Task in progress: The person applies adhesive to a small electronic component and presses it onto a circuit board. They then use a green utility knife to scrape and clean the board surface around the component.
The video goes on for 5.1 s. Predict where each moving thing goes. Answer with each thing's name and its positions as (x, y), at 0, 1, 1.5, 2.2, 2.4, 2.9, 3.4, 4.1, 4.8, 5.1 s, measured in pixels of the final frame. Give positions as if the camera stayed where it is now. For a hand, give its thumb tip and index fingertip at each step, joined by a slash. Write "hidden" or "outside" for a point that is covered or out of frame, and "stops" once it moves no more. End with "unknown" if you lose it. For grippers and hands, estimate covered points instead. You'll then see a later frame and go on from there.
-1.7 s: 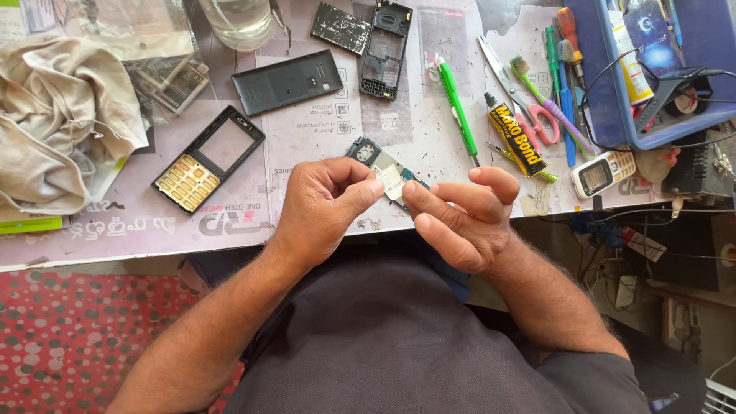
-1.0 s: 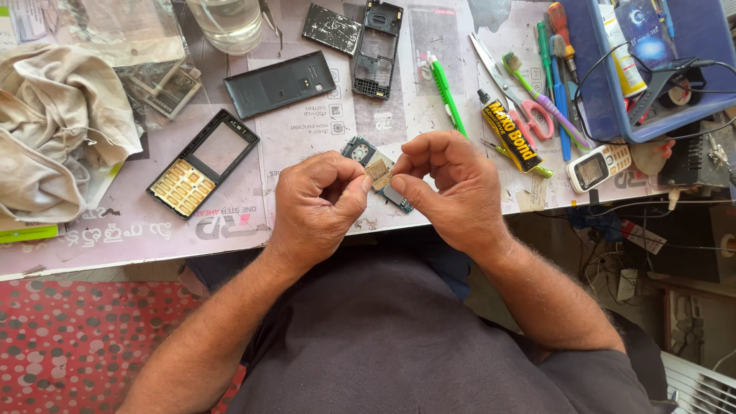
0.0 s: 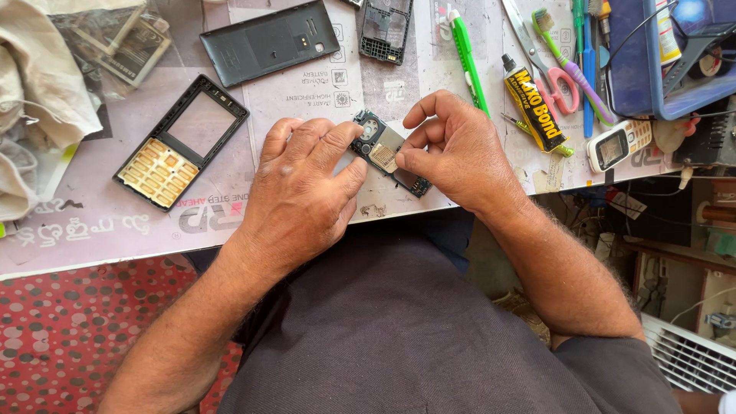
left hand: (354, 193)/(359, 166) (366, 215)/(363, 170) (371, 234)/(369, 164) (373, 237)/(369, 157) (371, 237)/(370, 157) (373, 235)/(370, 158) (373, 235)/(370, 158) (375, 234)/(371, 157) (371, 233)/(368, 156) (371, 229)/(368, 156)
right hand: (400, 156)/(408, 127) (399, 155)/(403, 121) (397, 154)/(401, 118) (397, 154)/(401, 118) (399, 153)/(401, 118) (398, 152)/(402, 120) (397, 152)/(402, 120) (393, 153)/(399, 121) (388, 151)/(400, 126) (397, 171)/(380, 145)

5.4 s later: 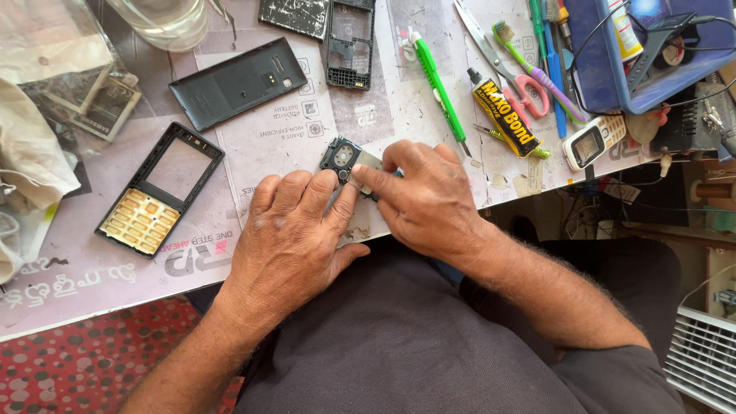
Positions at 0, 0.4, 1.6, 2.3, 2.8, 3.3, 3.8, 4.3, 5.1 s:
phone circuit board: (363, 167) (363, 167) (363, 167) (373, 154) (382, 162) (386, 169) (380, 171) (377, 165) (374, 167)
small beige flat component: (355, 178) (362, 179) (364, 181) (367, 157) (381, 164) (377, 165) (374, 165) (371, 166) (362, 156)
left hand: (362, 257)/(350, 185) (362, 255)/(352, 186) (365, 257)/(353, 189) (378, 171)/(356, 144) (384, 175)/(379, 134) (384, 171)/(384, 140) (378, 175)/(376, 144) (375, 183)/(372, 133) (361, 164)/(366, 141)
right hand: (382, 195)/(356, 169) (393, 194)/(372, 178) (395, 199)/(399, 163) (403, 205)/(432, 155) (399, 170)/(387, 164) (394, 163)/(386, 165) (385, 167)/(374, 158) (386, 178)/(368, 151) (373, 155)/(370, 153)

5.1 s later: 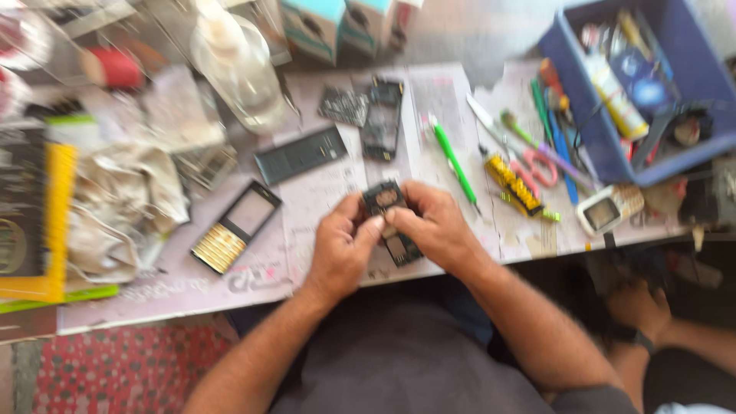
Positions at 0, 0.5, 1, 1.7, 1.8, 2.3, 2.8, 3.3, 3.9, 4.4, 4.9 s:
left hand: (378, 219)/(384, 202) (372, 213)/(376, 193) (377, 215)/(379, 197) (379, 227)/(379, 187) (380, 226)/(382, 188) (381, 229)/(381, 185) (382, 219)/(381, 188) (377, 217)/(379, 192) (379, 218)/(381, 190) (385, 219)/(383, 191) (374, 215)/(376, 191)

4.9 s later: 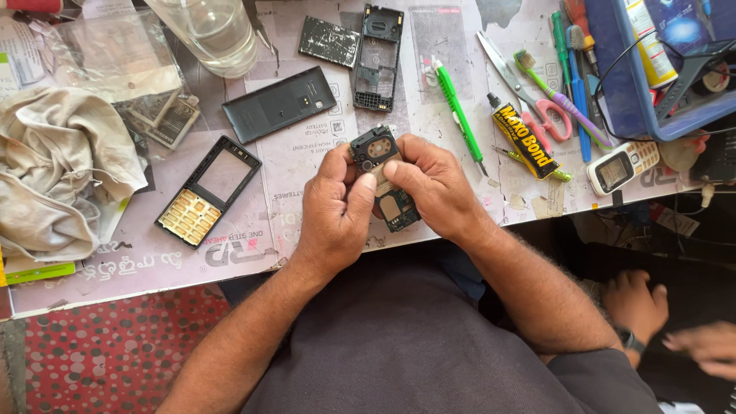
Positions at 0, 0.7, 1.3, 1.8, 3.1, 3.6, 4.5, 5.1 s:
left hand: (369, 177)/(371, 149) (376, 180)/(369, 139) (368, 172)/(362, 138) (371, 171)/(372, 151) (366, 159)/(371, 142) (370, 164)/(362, 143) (375, 185)/(372, 156) (373, 180)/(370, 156)
right hand: (386, 170)/(377, 168) (389, 174)/(378, 164) (386, 175)/(374, 160) (382, 163)/(377, 168) (398, 182)/(382, 157) (395, 190)/(377, 172) (388, 171)/(379, 166) (382, 170)/(372, 165)

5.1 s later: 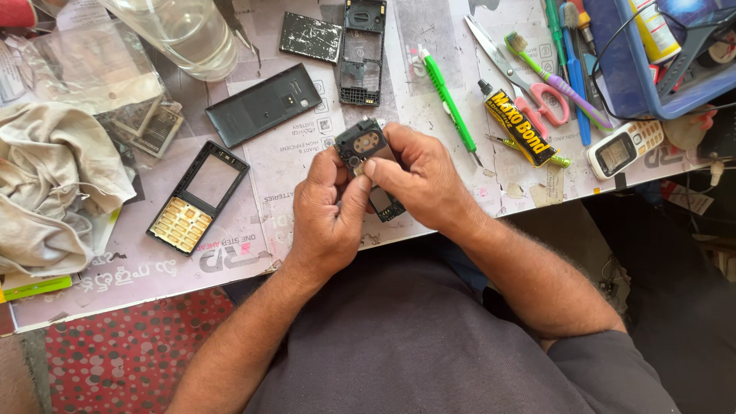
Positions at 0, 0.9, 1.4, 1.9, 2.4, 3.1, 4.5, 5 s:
phone circuit board: (371, 170) (367, 175) (354, 173) (328, 181) (329, 201) (368, 190) (396, 131) (399, 128)
small beige flat component: (364, 170) (355, 169) (343, 173) hidden hidden (353, 187) (384, 124) (387, 123)
green utility knife: (449, 100) (449, 100) (446, 119) (499, 159) (467, 198) (506, 207) (500, 165) (499, 164)
left hand: (366, 176)/(362, 152) (358, 178)/(358, 155) (333, 167)/(340, 142) (318, 157)/(336, 152) (321, 190)/(338, 178) (341, 135)/(379, 152) (381, 86)/(387, 82) (388, 87)/(389, 81)
right hand: (375, 165)/(365, 161) (372, 179)/(373, 174) (456, 130)/(458, 88) (476, 192)/(463, 175) (426, 197)/(406, 183) (432, 194)/(434, 177) (427, 142)/(445, 123) (425, 142)/(443, 124)

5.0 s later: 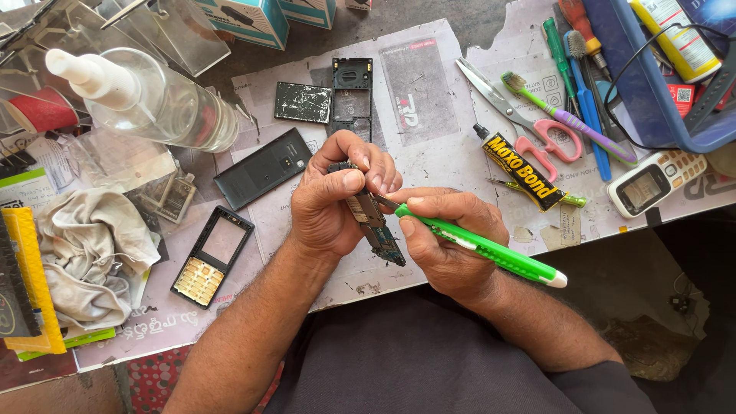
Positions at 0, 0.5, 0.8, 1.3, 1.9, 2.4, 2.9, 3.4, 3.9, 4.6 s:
green utility knife: (477, 244) (478, 244) (481, 243) (479, 234) (471, 195) (494, 204) (483, 232) (482, 236) (473, 256) (482, 247)
left hand: (354, 178)/(359, 167) (355, 179)/(358, 168) (358, 178)/(357, 168) (357, 170)/(358, 154) (368, 165)/(360, 150) (362, 162)/(356, 149) (356, 164)/(353, 149) (358, 171)/(354, 152) (362, 168)/(355, 152) (360, 164)/(352, 150)
right hand: (405, 215)/(418, 201) (407, 214)/(419, 202) (410, 214)/(423, 202) (410, 208)/(420, 200) (422, 190)/(421, 182) (436, 197)/(441, 185) (416, 212)/(422, 202) (416, 216)/(423, 205) (405, 223)/(419, 217) (416, 218)/(428, 209)

